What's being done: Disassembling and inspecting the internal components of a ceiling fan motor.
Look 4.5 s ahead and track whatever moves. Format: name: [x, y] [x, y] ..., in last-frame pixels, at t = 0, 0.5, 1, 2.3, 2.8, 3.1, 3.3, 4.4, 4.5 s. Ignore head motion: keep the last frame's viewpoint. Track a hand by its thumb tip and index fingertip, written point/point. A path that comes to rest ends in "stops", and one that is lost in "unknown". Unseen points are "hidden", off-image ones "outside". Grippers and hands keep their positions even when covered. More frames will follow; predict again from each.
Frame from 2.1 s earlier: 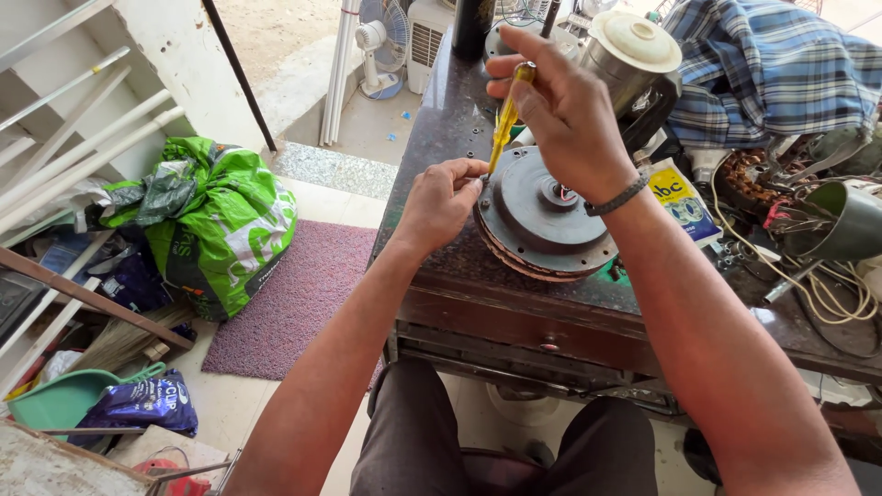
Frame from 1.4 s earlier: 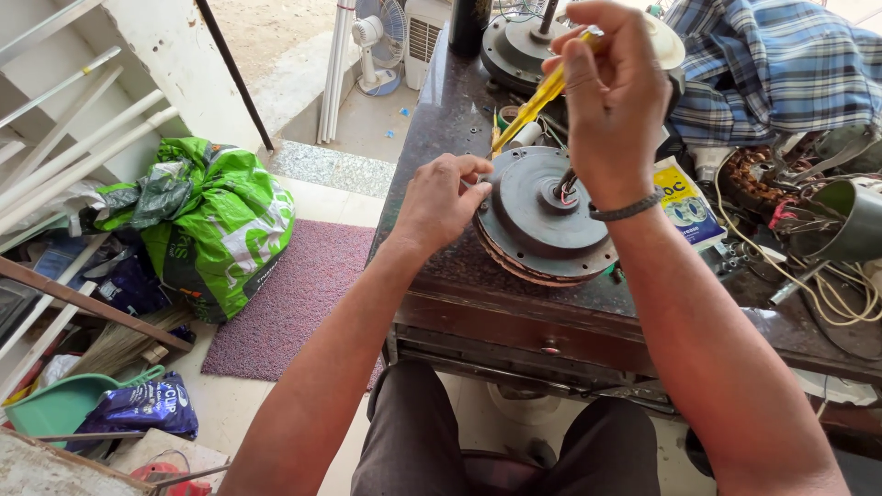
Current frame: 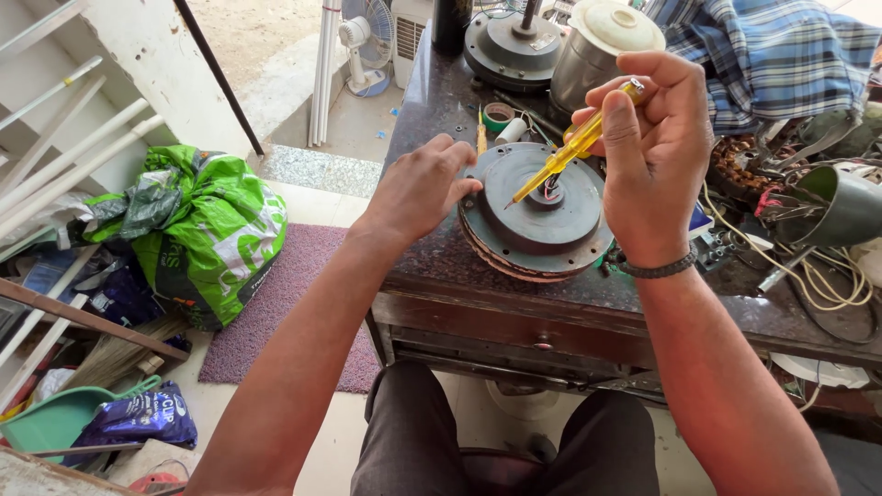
yellow tester screwdriver: [572, 146] [591, 145] [594, 146] [599, 149] [597, 148] [530, 136] [500, 134] [478, 143] [479, 144]
small dark screw: hidden [470, 174] hidden hidden [423, 209] [423, 209] [423, 209] hidden hidden
left hand: [480, 184]/[469, 164] [471, 178]/[476, 170] [478, 176]/[475, 171] [475, 175]/[475, 160] [453, 157]/[440, 163] [421, 185]/[413, 178] [420, 188]/[414, 180] [456, 206]/[452, 170] [474, 228]/[451, 170]
right hand: [616, 93]/[627, 73] [640, 92]/[652, 74] [644, 94]/[657, 76] [655, 93]/[674, 65] [650, 93]/[664, 70] [552, 85]/[554, 58] [505, 92]/[506, 64] [483, 92]/[484, 78] [486, 81]/[483, 94]

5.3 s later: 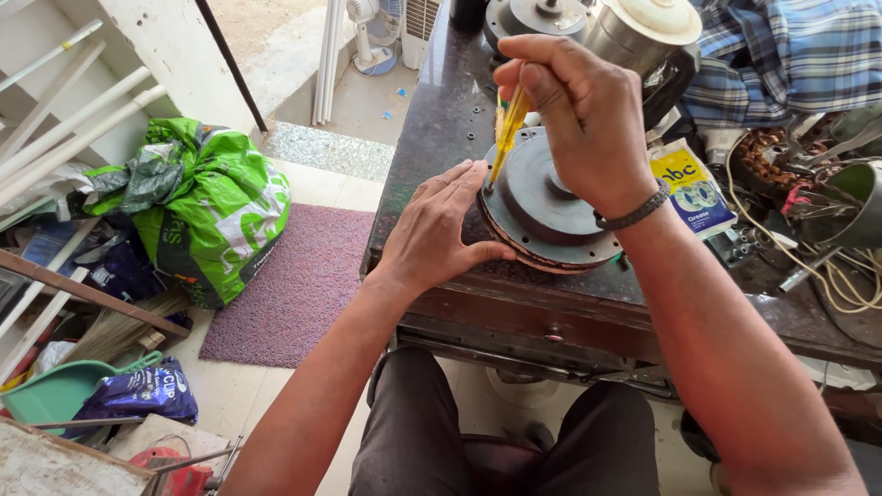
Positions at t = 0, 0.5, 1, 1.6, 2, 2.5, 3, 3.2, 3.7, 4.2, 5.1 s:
yellow tester screwdriver: [510, 127] [509, 123] [518, 126] [558, 109] [791, 251] [854, 331] [858, 342] [839, 344] outside [647, 236] [848, 389]
small dark screw: [488, 190] [488, 190] [482, 186] [463, 178] [460, 182] [458, 187] hidden hidden hidden hidden hidden
left hand: [514, 259]/[479, 162] [513, 253]/[479, 162] [481, 195]/[486, 178] [492, 193]/[493, 185] [497, 197]/[486, 191] [498, 203]/[496, 186] [496, 199]/[493, 187] [503, 191]/[488, 176] [501, 190]/[493, 185] [489, 189]/[485, 180] [507, 194]/[498, 186]
right hand: [524, 66]/[510, 48] [498, 103]/[502, 54] [514, 101]/[509, 45] [557, 71]/[573, 22] outside outside outside outside outside [609, 155]/[594, 158] outside

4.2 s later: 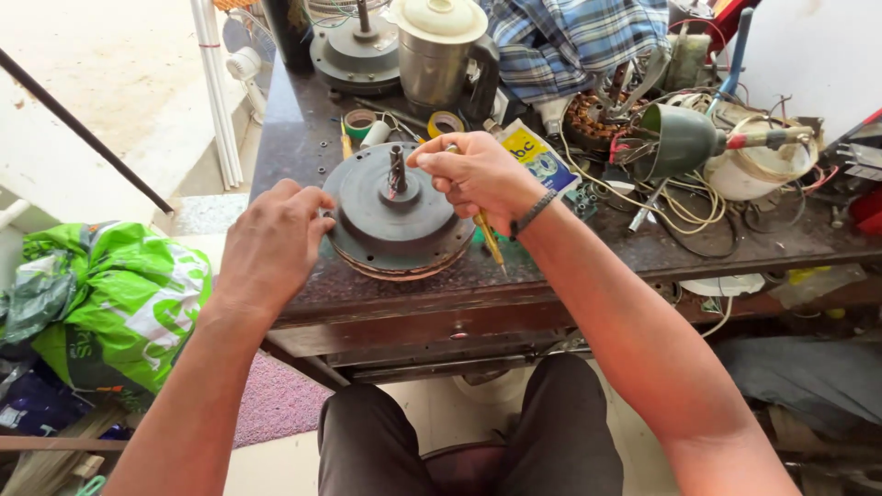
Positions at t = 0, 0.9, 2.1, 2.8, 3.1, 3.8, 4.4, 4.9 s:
yellow tester screwdriver: [481, 220] [669, 302] [575, 288] [714, 215] [696, 214] [715, 278] [588, 322] [549, 322]
left hand: [328, 219]/[323, 211] [342, 220]/[333, 214] [338, 220]/[331, 194] [347, 214]/[329, 212] [348, 214]/[330, 212] [335, 220]/[333, 207] [344, 211]/[323, 211] [292, 210]/[284, 212]
right hand: [422, 159]/[415, 165] [728, 210]/[707, 199] [565, 231]/[565, 189] [683, 198]/[681, 194] [680, 210]/[674, 188] [698, 218]/[692, 204] [568, 265]/[555, 249] [534, 275]/[525, 244]

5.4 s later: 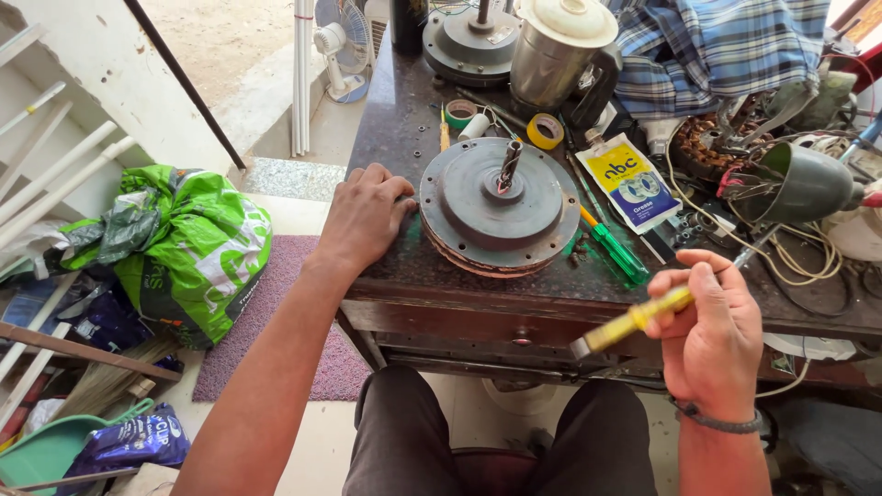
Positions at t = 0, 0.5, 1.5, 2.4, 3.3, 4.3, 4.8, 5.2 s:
yellow tester screwdriver: [641, 316] [603, 291] [561, 288] [569, 297] [560, 286] [563, 284] [569, 280] [574, 257]
left hand: [411, 203]/[409, 195] [445, 173]/[434, 142] [513, 167]/[491, 135] [505, 170]/[505, 141] [500, 168]/[483, 146] [497, 162]/[475, 148] [490, 161]/[481, 148] [505, 157]/[500, 138]
right hand: [705, 267]/[686, 254] [624, 314]/[607, 291] [560, 306]/[569, 283] [574, 315]/[576, 290] [557, 303]/[567, 286] [567, 295]/[568, 279] [579, 293]/[578, 273] [582, 275]/[583, 259]

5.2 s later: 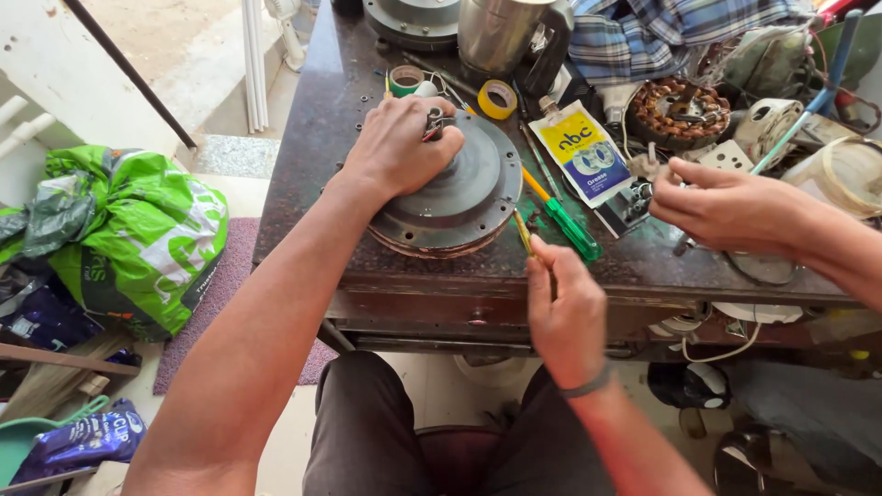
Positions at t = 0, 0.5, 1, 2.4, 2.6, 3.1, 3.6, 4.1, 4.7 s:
yellow tester screwdriver: [526, 240] [531, 253] [567, 164] [568, 121] [594, 70] [474, 59] [392, 28] [507, 121] [640, 230]
round grey motor cover: [448, 182] [446, 186] [442, 180] [458, 145] [463, 107] [308, 62] [295, 71] [272, 94] [308, 101]
left hand: [453, 133]/[449, 112] [465, 139]/[465, 116] [399, 154]/[357, 135] [380, 152]/[369, 112] [381, 137]/[387, 78] [261, 157]/[206, 49] [311, 148]/[229, 82] [220, 101]/[239, 86] [250, 94]/[274, 102]
right hand: [534, 258]/[536, 241] [539, 269]/[543, 239] [548, 180]/[544, 181] [546, 122]/[536, 133] [568, 60]/[558, 81] outside outside outside [640, 213]/[621, 208]

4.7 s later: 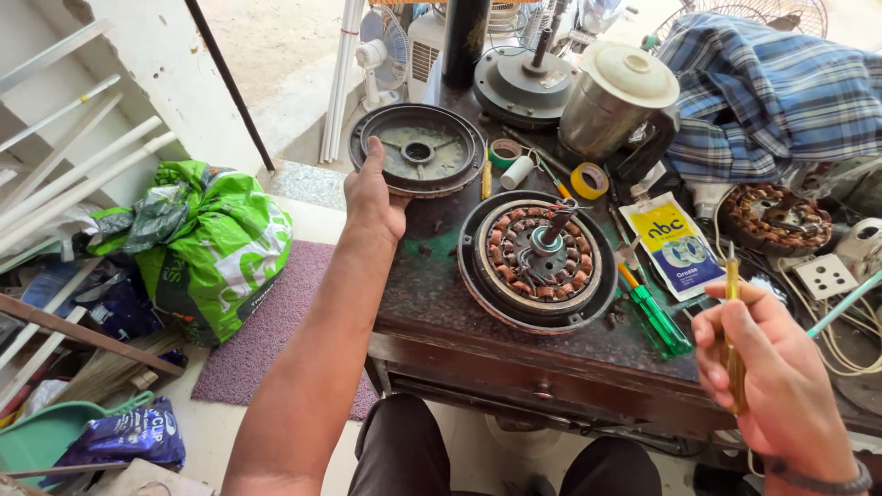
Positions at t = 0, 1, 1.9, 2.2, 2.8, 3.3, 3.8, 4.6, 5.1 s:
yellow tester screwdriver: [733, 324] [723, 383] [658, 305] [629, 283] [627, 233] [581, 206] [586, 202] [599, 194] [598, 204]
round grey motor cover: [416, 149] [433, 155] [430, 161] stops
copper-wound stator with shaft: [539, 255] [539, 255] [539, 255] [539, 255] [539, 255] [520, 250] [517, 250] [524, 248] [525, 253]
left hand: [371, 137]/[385, 145] [401, 146]/[406, 150] [391, 180]/[356, 173] [451, 240]/[444, 218] [459, 254]/[455, 227] [455, 256]/[454, 229] [517, 333]/[465, 230] [505, 318]/[464, 226] [512, 317]/[466, 222]
right hand: [736, 308]/[713, 298] [717, 384]/[701, 357] [634, 315]/[640, 298] [602, 291]/[610, 271] [604, 243]/[605, 234] [542, 235]/[551, 223] [545, 224]/[550, 220] [560, 219]/[562, 214] [565, 228]/[564, 217]

